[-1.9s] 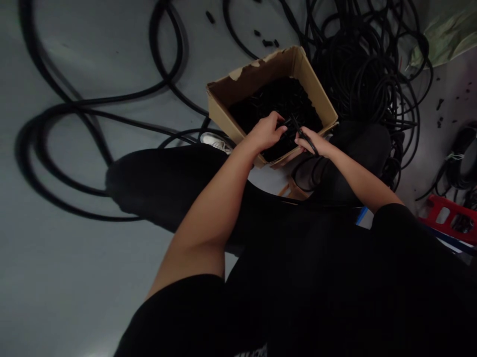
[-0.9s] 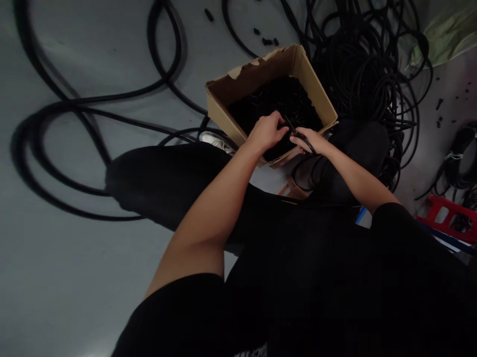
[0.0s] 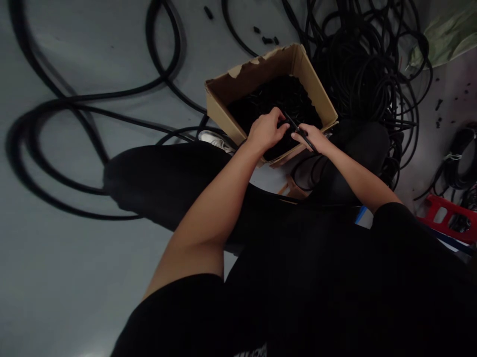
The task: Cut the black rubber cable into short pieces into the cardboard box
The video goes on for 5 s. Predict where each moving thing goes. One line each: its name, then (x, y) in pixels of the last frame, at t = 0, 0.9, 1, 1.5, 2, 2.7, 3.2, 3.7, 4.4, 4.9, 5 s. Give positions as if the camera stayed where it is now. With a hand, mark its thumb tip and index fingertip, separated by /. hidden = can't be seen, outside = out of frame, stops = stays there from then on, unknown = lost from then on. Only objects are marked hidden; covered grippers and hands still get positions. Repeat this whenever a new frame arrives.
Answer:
left hand: (287, 128)/(287, 115) (289, 126)/(291, 122) (289, 126)/(291, 124) (290, 125)/(291, 132) (286, 118)/(287, 127) (286, 126)/(284, 114) (288, 123)/(285, 112) (286, 129)/(285, 119) (285, 129)/(287, 122) (286, 132)/(290, 128) (286, 132)/(289, 128)
right hand: (284, 136)/(297, 137) (287, 138)/(296, 136) (287, 138)/(297, 136) (290, 141)/(299, 137) (292, 140)/(301, 138) (292, 143)/(296, 140) (292, 141)/(297, 139) (291, 140)/(296, 138) (286, 136)/(299, 136) stops

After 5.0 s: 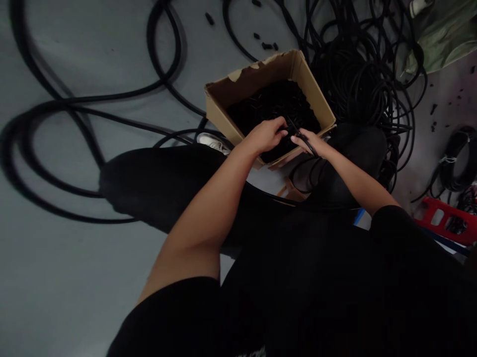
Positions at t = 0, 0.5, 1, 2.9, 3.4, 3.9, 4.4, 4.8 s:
left hand: (284, 135)/(288, 131) (285, 133)/(289, 128) (285, 130)/(288, 130) (286, 132)/(289, 123) (286, 132)/(290, 129) (287, 126)/(286, 114) (291, 131)/(287, 116) (289, 134)/(288, 121)

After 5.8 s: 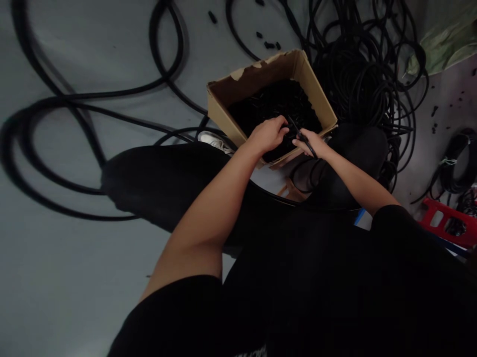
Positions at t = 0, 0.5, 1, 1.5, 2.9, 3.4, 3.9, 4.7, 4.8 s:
left hand: (285, 132)/(288, 127) (286, 130)/(290, 131) (288, 131)/(285, 117) (288, 130)/(287, 118) (289, 130)/(293, 128) (288, 129)/(289, 120) stops

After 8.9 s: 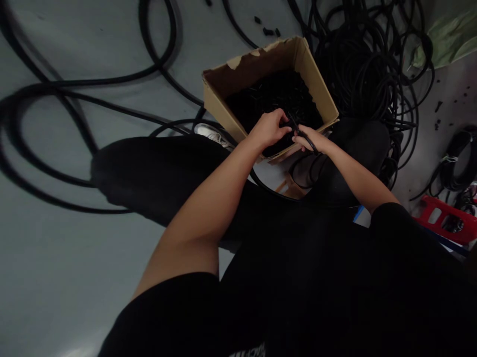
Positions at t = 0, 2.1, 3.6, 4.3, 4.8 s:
black scissors: (298, 132) (296, 129) (291, 131) (289, 131) (288, 133)
long black rubber cable: (285, 124) (275, 118) (273, 122) (268, 122) (266, 123)
left hand: (291, 131)/(290, 120) (281, 123)/(282, 115) (286, 124)/(274, 123) (284, 123)/(271, 123) (274, 126)/(270, 124)
right hand: (289, 140)/(295, 137) (290, 136)/(293, 132) (280, 138)/(283, 131) (283, 139)/(284, 136) (284, 139)/(284, 141)

